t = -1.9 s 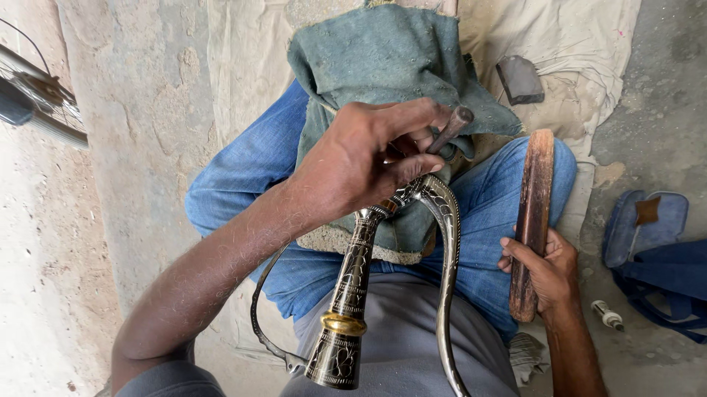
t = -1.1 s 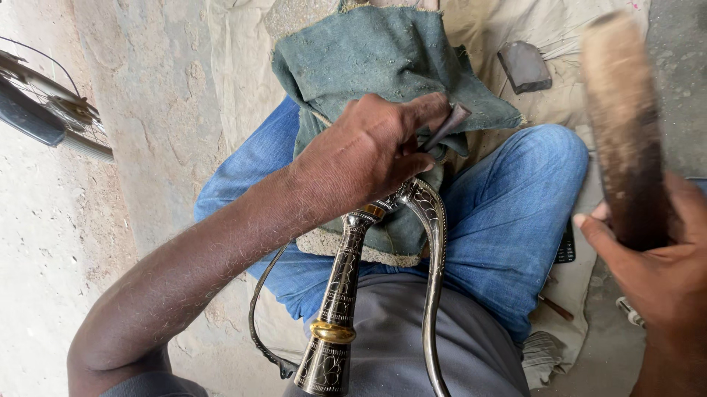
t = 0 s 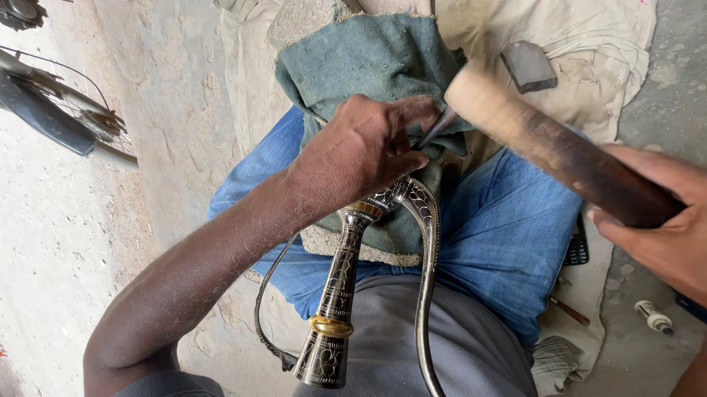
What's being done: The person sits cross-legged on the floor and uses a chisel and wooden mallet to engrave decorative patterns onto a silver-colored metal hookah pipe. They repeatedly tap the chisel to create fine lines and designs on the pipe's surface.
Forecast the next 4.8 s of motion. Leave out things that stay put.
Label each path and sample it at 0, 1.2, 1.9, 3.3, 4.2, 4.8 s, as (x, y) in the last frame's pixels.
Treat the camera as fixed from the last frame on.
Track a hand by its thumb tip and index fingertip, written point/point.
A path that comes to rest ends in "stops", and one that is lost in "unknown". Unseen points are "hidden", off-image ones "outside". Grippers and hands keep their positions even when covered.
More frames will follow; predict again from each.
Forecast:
steel chisel: (437, 126) (440, 121) (436, 126) (435, 137) (406, 123) (375, 143)
wooden mallet stick: (561, 149) (589, 134) (575, 142) (626, 172) (594, 140) (639, 252)
left hand: (424, 160)/(436, 113) (423, 155)/(438, 112) (420, 158)/(436, 108) (423, 165)/(434, 133) (403, 164)/(401, 124) (376, 175)/(380, 126)
right hand: (587, 199)/(603, 148) (591, 212)/(606, 177) (577, 231)/(594, 161) (557, 238)/(576, 221) (584, 214)/(603, 189) (569, 259)/(619, 202)

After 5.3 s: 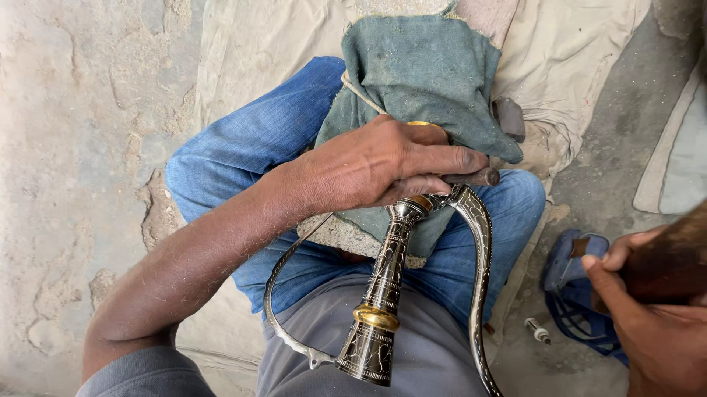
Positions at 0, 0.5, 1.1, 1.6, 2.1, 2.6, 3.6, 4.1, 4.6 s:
steel chisel: (470, 178) (470, 176) (469, 172) (462, 170) (463, 151) (462, 167) (460, 165) (462, 137) (460, 153)
wooden mallet stick: (663, 265) (673, 223) (607, 196) (602, 195) (691, 183) (597, 194) (682, 199) (616, 158) (584, 175)
left hand: (451, 196)/(489, 160) (451, 199)/(488, 160) (448, 196)/(478, 156) (446, 187)/(470, 146) (447, 185)/(474, 138) (445, 190)/(474, 148) (443, 192)/(466, 151) (449, 176)/(470, 119) (449, 182)/(468, 130)
right hand: (594, 262)/(624, 245) (605, 257)/(626, 223) (624, 257)/(640, 222) (623, 240)/(638, 218) (632, 244)/(645, 233) (659, 237)/(652, 221) (625, 238)/(647, 214) (644, 230)/(657, 222) (626, 221)/(640, 209)

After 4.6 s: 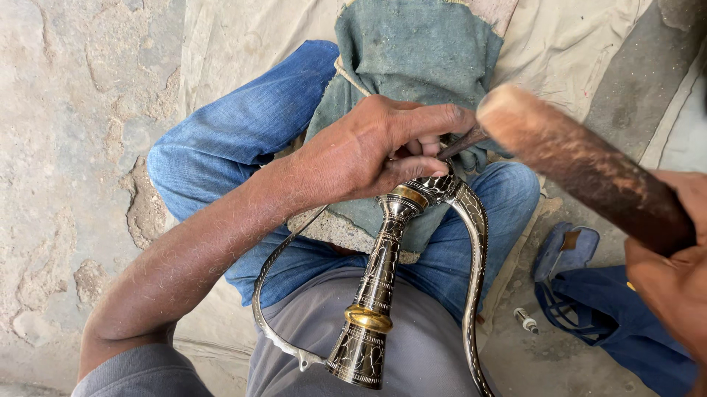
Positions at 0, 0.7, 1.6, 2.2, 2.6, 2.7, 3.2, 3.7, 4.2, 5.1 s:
steel chisel: (462, 143) (467, 145) (469, 145) (466, 150) (462, 153) (468, 151) (275, 193) (233, 263) (250, 247) (316, 272)
wooden mallet stick: (585, 168) (589, 165) (677, 189) (597, 176) (595, 181) (671, 237) (482, 244) (417, 258) (417, 258) (438, 219)
engraved silver hookah pipe: (389, 239) (389, 239) (389, 239) (389, 239) (389, 239) (389, 239) (389, 239) (389, 239) (387, 216) (446, 236)
left hand: (449, 175)/(471, 119) (451, 179)/(475, 132) (450, 177)/(476, 128) (449, 181)/(472, 134) (448, 180)/(475, 133) (448, 179)/(476, 134) (305, 213)/(290, 201) (264, 258)/(243, 246) (289, 246)/(272, 237) outside
right hand: (623, 214)/(638, 203) (618, 218)/(632, 199) (625, 228)/(639, 220) (623, 224)/(637, 200) (624, 225)/(633, 215) (628, 238)/(644, 222) (456, 261)/(482, 225) (483, 253)/(485, 234) (450, 235)/(450, 223) (441, 230)/(442, 224)

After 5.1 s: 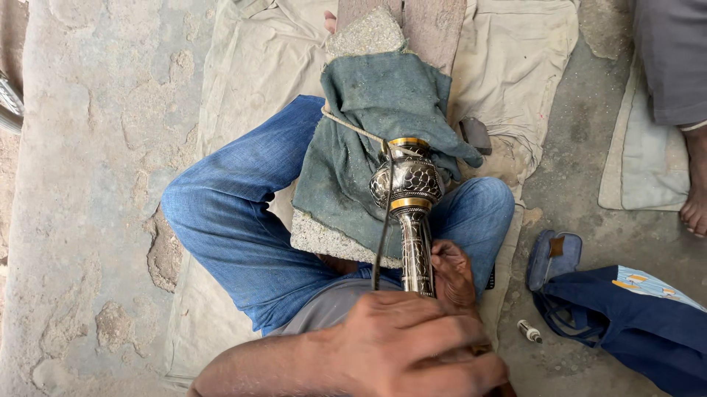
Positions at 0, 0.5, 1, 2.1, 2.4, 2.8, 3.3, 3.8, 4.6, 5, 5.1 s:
steel chisel: (314, 269) (363, 274) (434, 134) (457, 138) (458, 137) (457, 141) (457, 141) (458, 144) (457, 144) (451, 129) (455, 157)
wooden mallet stick: (426, 237) (434, 219) (469, 183) (578, 130) (589, 135) (602, 173) (619, 154) (601, 182) (645, 135) (607, 193) (502, 233)
left hand: (465, 375)/(495, 364) (402, 298)/(397, 282) (424, 169)/(440, 137) (443, 168)/(469, 126) (450, 169)/(479, 121) (450, 175)/(484, 130) (451, 180)/(490, 131) (450, 179)/(485, 133) (446, 179)/(482, 135) (441, 168)/(453, 130) (441, 183)/(458, 150)
right hand: (428, 244)/(429, 238) (429, 208)/(424, 193) (446, 174)/(471, 146) (560, 200)/(588, 155) (597, 190)/(608, 160) (597, 230)/(597, 206) (606, 226)/(620, 233) (609, 228)/(616, 223) (629, 216)/(630, 214) (542, 254)/(566, 228) (506, 269)/(525, 236)

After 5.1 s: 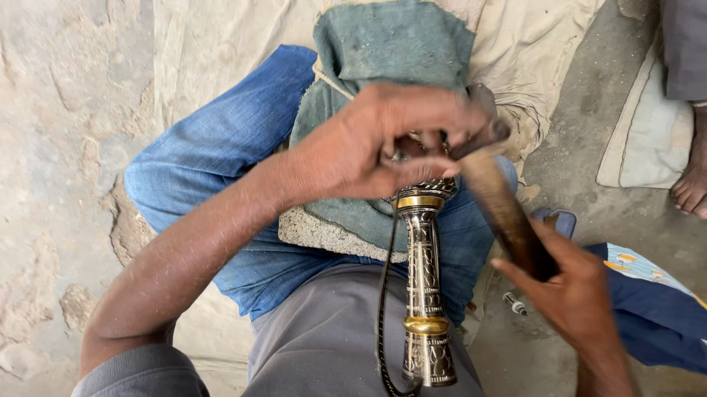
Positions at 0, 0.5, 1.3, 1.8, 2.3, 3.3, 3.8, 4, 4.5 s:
steel chisel: (479, 141) (472, 173) (472, 174) (470, 176) (470, 178) (461, 173) stops
wooden mallet stick: (508, 215) (620, 261) (549, 204) (595, 211) (592, 213) (538, 216) (578, 204) (604, 193) (550, 206)
left hand: (459, 170)/(485, 133) (452, 187)/(480, 152) (452, 190)/(484, 150) (450, 193)/(483, 155) (451, 195)/(484, 160) (449, 192)/(479, 156) (446, 188)/(477, 151) stops
right hand: (509, 254)/(532, 219) (541, 273)/(572, 259) (552, 256)/(577, 242) (554, 259)/(582, 250) (549, 262)/(574, 246) (548, 252)/(569, 243) (543, 250)/(566, 243) (547, 248)/(568, 243) (552, 251)/(572, 237)

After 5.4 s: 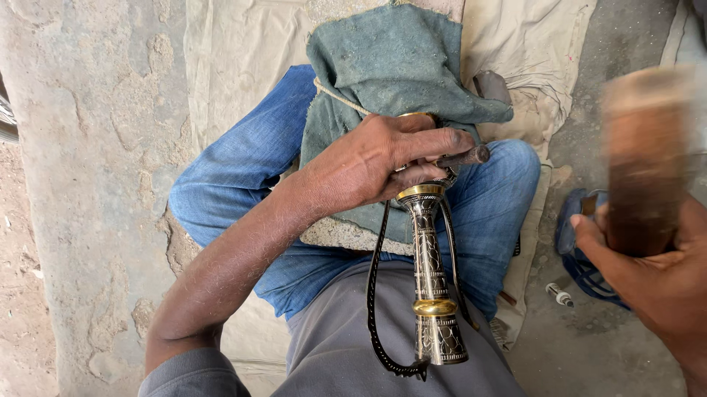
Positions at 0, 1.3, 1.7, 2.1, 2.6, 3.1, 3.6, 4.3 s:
steel chisel: (464, 158) (462, 155) (459, 149) (331, 103) (329, 130) (354, 146) (464, 151) (488, 134)
wooden mallet stick: (644, 163) (578, 179) (644, 239) (510, 203) (513, 222) (509, 243) (531, 256) (617, 152)
left hand: (447, 178)/(471, 140) (446, 178)/(471, 137) (442, 174)/(458, 131) (358, 136)/(341, 101) (346, 156)/(336, 144) (371, 167)/(364, 143) (454, 173)/(466, 148) (464, 155)/(499, 110)
right hand: (581, 230)/(601, 215) (585, 225)/(603, 220) (646, 199)/(645, 219) (526, 244)/(545, 221) (490, 247)/(501, 239) (479, 254)/(486, 248) (471, 246)/(484, 241) (542, 213)/(566, 194)

